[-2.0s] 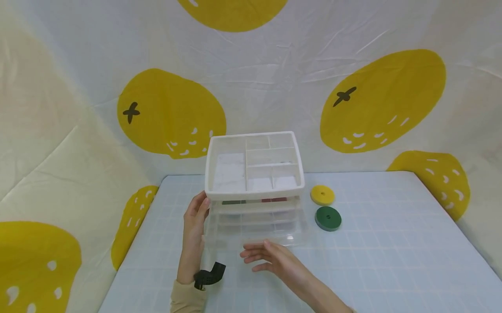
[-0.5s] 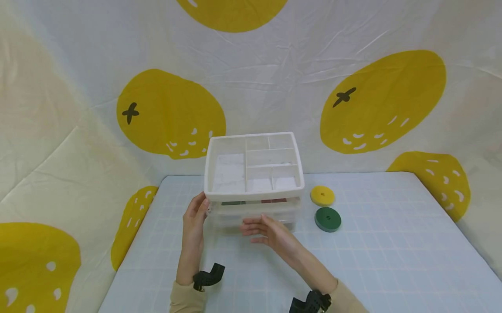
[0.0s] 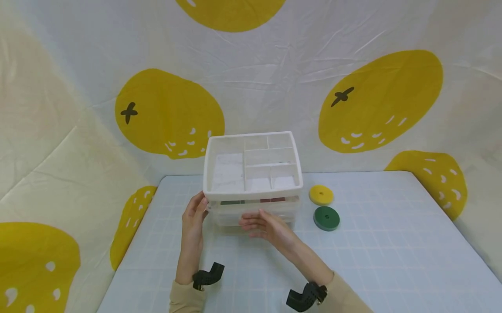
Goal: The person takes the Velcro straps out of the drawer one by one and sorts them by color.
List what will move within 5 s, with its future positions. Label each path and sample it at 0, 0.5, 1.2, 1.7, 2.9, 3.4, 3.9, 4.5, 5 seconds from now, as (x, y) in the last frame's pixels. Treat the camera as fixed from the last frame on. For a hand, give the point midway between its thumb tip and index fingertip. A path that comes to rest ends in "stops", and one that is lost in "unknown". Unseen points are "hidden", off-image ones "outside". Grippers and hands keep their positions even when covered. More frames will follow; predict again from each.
clear plastic drawer: hidden (254, 215) (254, 215) (254, 215) (254, 215) (255, 219) (254, 226) (253, 232) (254, 234)
red Velcro strap roll: (272, 201) hidden hidden hidden hidden (273, 213) (275, 219) (275, 227) (275, 231)
green Velcro strap roll: (232, 203) hidden hidden hidden hidden (232, 216) (231, 222) (230, 230) (230, 234)
right hand: (250, 214) (249, 209) (249, 208) (250, 226) (253, 220) (252, 226) (251, 239) (251, 251) (250, 256)

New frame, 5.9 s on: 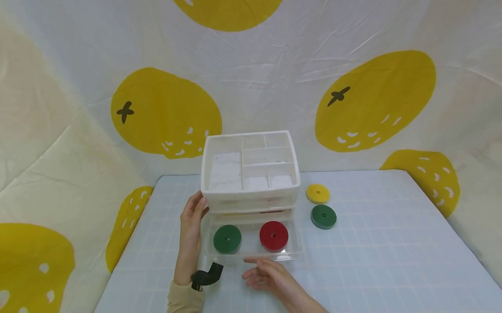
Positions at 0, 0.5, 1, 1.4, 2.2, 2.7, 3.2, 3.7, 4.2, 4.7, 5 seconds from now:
red Velcro strap roll: (274, 236) (274, 236) (274, 236) (274, 236) (273, 235) (274, 236) (273, 233) (278, 229) (291, 222) (318, 220) (331, 227)
right hand: (249, 263) (256, 273) (267, 271) (274, 255) (270, 246) (269, 245) (268, 242) (274, 236) (287, 229) (316, 228) (329, 233)

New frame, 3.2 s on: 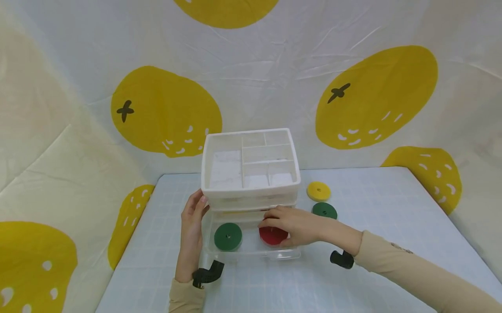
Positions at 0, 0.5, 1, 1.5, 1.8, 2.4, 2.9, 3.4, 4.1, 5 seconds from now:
red Velcro strap roll: (273, 230) (278, 227) (291, 220) (318, 218) (331, 225) (337, 234) (333, 241) (332, 242) stops
right hand: (268, 240) (274, 234) (287, 227) (316, 225) (329, 231) (334, 240) (330, 247) (328, 247) (327, 243) (312, 229)

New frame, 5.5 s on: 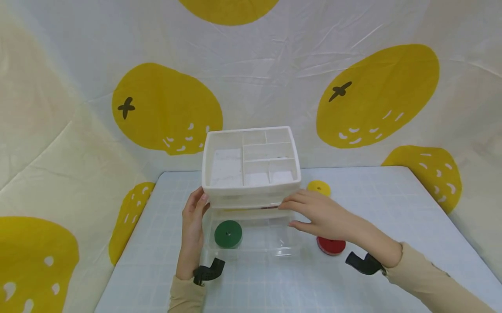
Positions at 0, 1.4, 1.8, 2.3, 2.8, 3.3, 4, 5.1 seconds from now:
green Velcro strap roll: (228, 234) (228, 234) (227, 234) (228, 235) (239, 229) (259, 223) (305, 216) (351, 207)
right hand: (284, 220) (228, 239) (223, 241) (225, 242) (234, 236) (253, 228) (303, 222) (349, 209)

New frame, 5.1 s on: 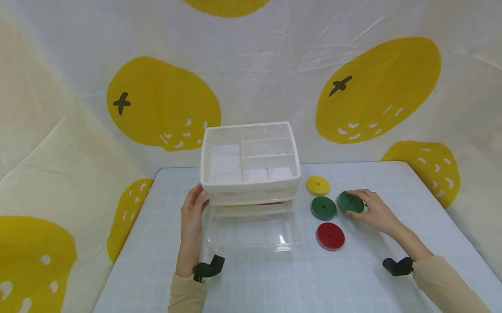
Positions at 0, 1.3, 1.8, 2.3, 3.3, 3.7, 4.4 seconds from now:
right hand: (349, 205) (350, 209) (344, 209) (331, 223) (281, 271) (260, 269) (250, 257)

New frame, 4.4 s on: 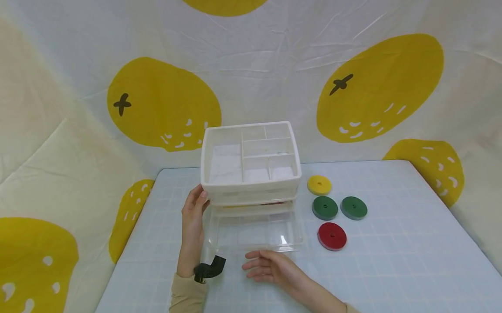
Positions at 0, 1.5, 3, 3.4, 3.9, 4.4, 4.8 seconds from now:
clear plastic drawer: (253, 230) (253, 221) (253, 207) stops
right hand: (251, 257) (250, 234) (249, 212) (252, 220) (253, 229) (254, 223) (254, 219)

